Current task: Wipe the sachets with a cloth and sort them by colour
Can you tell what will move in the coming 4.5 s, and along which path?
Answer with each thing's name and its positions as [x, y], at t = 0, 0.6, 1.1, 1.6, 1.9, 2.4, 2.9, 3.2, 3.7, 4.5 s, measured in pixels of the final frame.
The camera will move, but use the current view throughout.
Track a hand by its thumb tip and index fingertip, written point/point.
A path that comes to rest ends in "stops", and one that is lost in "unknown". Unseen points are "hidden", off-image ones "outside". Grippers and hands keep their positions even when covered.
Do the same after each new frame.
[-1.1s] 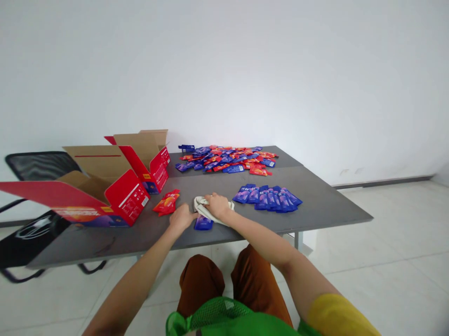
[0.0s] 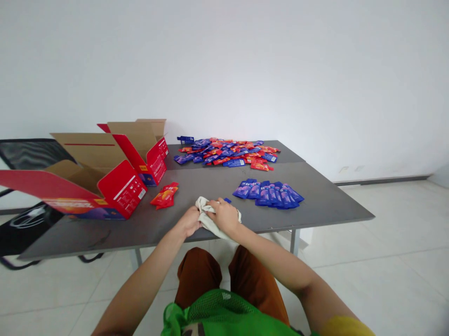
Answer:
white cloth: [213, 218] [212, 222] [215, 220] [220, 215] [217, 226] [226, 226] [241, 233] [248, 233] [246, 226] [246, 226]
blue sachet: [226, 202] [223, 204] [228, 205] [183, 190] [225, 169] [243, 189] hidden hidden hidden hidden
blue sachet: hidden hidden hidden hidden [236, 163] [236, 163] [236, 163] [236, 163] [238, 162] [233, 177]
group of blue sachets: [269, 193] [269, 193] [269, 193] [269, 193] [269, 193] [269, 193] [286, 197] [299, 199] stops
left hand: [210, 212]/[212, 210] [208, 215]/[213, 208] [210, 214]/[215, 210] [177, 189]/[180, 184] [217, 177]/[224, 165] [238, 193]/[238, 182] [270, 200]/[271, 188] [280, 199]/[279, 189] [234, 166]/[230, 164] [228, 176]/[230, 179]
right hand: [207, 212]/[208, 206] [208, 214]/[208, 208] [212, 212]/[212, 208] [222, 207]/[220, 205] [219, 217]/[217, 214] [226, 220]/[226, 215] [237, 220]/[239, 214] [244, 218]/[246, 212] stops

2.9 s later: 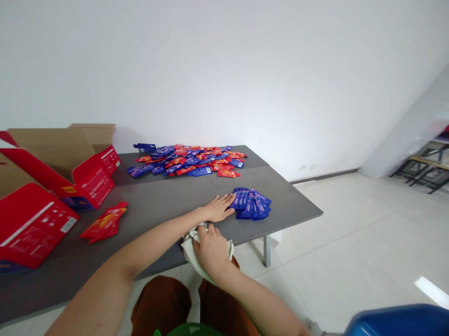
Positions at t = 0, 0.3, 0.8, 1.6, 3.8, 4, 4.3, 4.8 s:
white cloth: [202, 254] [210, 252] [208, 245] [208, 244] [202, 220] [204, 214] [210, 224] [201, 222]
blue sachet: [201, 172] [201, 172] [202, 170] [196, 188] [194, 233] [194, 229] [194, 236] [192, 237]
group of blue sachets: [250, 203] [263, 205] stops
left hand: [234, 210]/[236, 196] [244, 207]/[244, 196] [198, 175]/[195, 173] [191, 187]/[194, 190] [194, 248]/[197, 234] [187, 247]/[194, 233] [185, 252]/[195, 236] unknown
right hand: [198, 239]/[201, 232] [206, 236]/[209, 227] [206, 235]/[207, 228] [205, 235]/[208, 227] [190, 227]/[189, 216] [191, 215]/[192, 206] [195, 227]/[197, 214] [190, 228]/[190, 215]

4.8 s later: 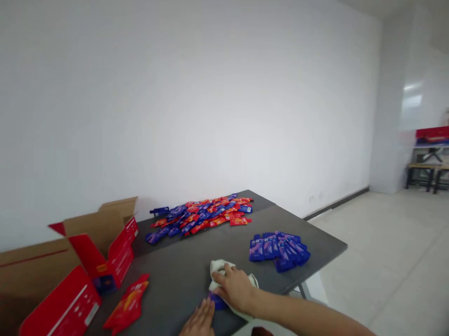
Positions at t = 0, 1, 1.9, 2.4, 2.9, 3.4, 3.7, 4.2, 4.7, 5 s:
white cloth: [226, 284] [226, 288] [232, 302] [249, 290] [246, 308] [248, 302] [247, 303] stops
blue sachet: [221, 304] [219, 307] [219, 279] [219, 289] [213, 245] [250, 241] [244, 237] [253, 247] [250, 249] [250, 249]
right hand: [216, 294]/[213, 278] [212, 283]/[215, 266] [228, 309]/[219, 292] [240, 286]/[240, 269] [236, 305]/[235, 286] [238, 307]/[236, 287] [237, 307]/[236, 286] [237, 307]/[236, 286] [238, 312]/[235, 287] [237, 317]/[234, 288]

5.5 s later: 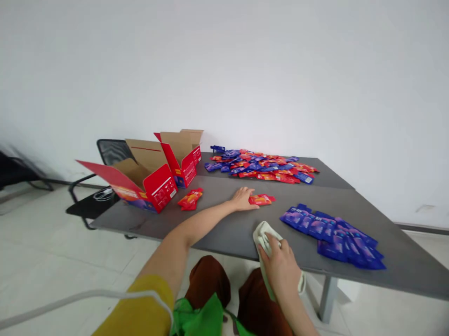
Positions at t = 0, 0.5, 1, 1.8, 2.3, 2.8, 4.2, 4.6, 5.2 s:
white cloth: [271, 252] [243, 230] [242, 230] [244, 223] [227, 231] [230, 227] [245, 229] [253, 235] [258, 228]
red sachet: [262, 200] [257, 213] [255, 215] [217, 214] [221, 226] [218, 232] [183, 199] hidden hidden
left hand: [259, 208]/[255, 190] [239, 230]/[238, 219] [237, 232]/[227, 211] [211, 210]/[216, 210] [218, 225]/[223, 225] [218, 231]/[223, 229] [185, 202]/[188, 191] [220, 173]/[223, 172] [239, 166]/[245, 162]
right hand: [262, 243]/[266, 233] [237, 221]/[240, 214] [234, 222]/[239, 215] [237, 217]/[242, 205] [219, 224]/[224, 214] [220, 219]/[226, 216] [239, 220]/[246, 215] [249, 229]/[253, 220] [253, 234]/[257, 220]

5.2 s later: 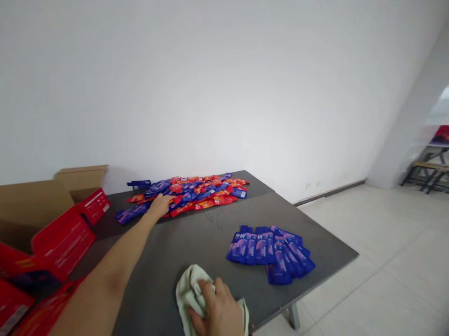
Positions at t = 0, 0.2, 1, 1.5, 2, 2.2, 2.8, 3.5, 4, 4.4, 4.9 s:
white cloth: [201, 299] [202, 311] [180, 326] [166, 287] [177, 313] [166, 287] outside outside [167, 303] outside [183, 288]
red sachet: hidden [168, 204] [153, 288] [153, 294] [152, 300] [154, 299] [163, 294] outside outside [149, 313] [32, 324]
left hand: [167, 204]/[175, 197] [163, 207]/[168, 200] [156, 300]/[149, 276] [165, 309]/[162, 276] [166, 308]/[157, 277] [163, 309]/[155, 276] [168, 321]/[143, 280] [152, 310]/[162, 309] [151, 315]/[161, 329] [141, 303]/[150, 321] outside/[20, 323]
right hand: [195, 315]/[197, 285] [196, 310]/[197, 285] [172, 308]/[181, 281] [150, 286]/[162, 272] [153, 317]/[164, 289] [145, 292]/[160, 272] outside/[203, 311] outside/[149, 300] [146, 300]/[166, 283] outside/[153, 302] [168, 283]/[187, 270]

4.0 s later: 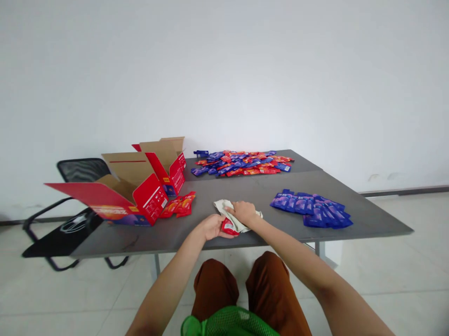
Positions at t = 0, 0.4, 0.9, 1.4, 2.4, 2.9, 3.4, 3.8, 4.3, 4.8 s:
white cloth: [234, 215] [236, 233] [242, 212] [248, 215] [251, 221] [253, 227] [254, 228] [256, 227] [233, 222] [236, 208]
red sachet: [229, 227] [229, 212] [184, 198] [174, 205] hidden hidden hidden hidden hidden hidden
red sachet: hidden hidden hidden hidden hidden [225, 160] [240, 201] [231, 210] [226, 214] [222, 217]
left hand: [228, 214]/[233, 222] [224, 206]/[229, 215] [182, 209]/[180, 197] [176, 206]/[176, 209] [225, 167]/[225, 165] [226, 167]/[226, 167] [238, 202]/[236, 203] [229, 214]/[221, 211] [218, 233]/[221, 226] [218, 225]/[220, 222]
right hand: [225, 208]/[232, 207] [222, 221]/[227, 212] [234, 206]/[244, 204] [241, 209]/[249, 206] [248, 223]/[251, 212] [251, 221]/[253, 211] [250, 219]/[254, 212] [252, 216]/[257, 213] [228, 212]/[230, 206] [233, 202]/[236, 200]

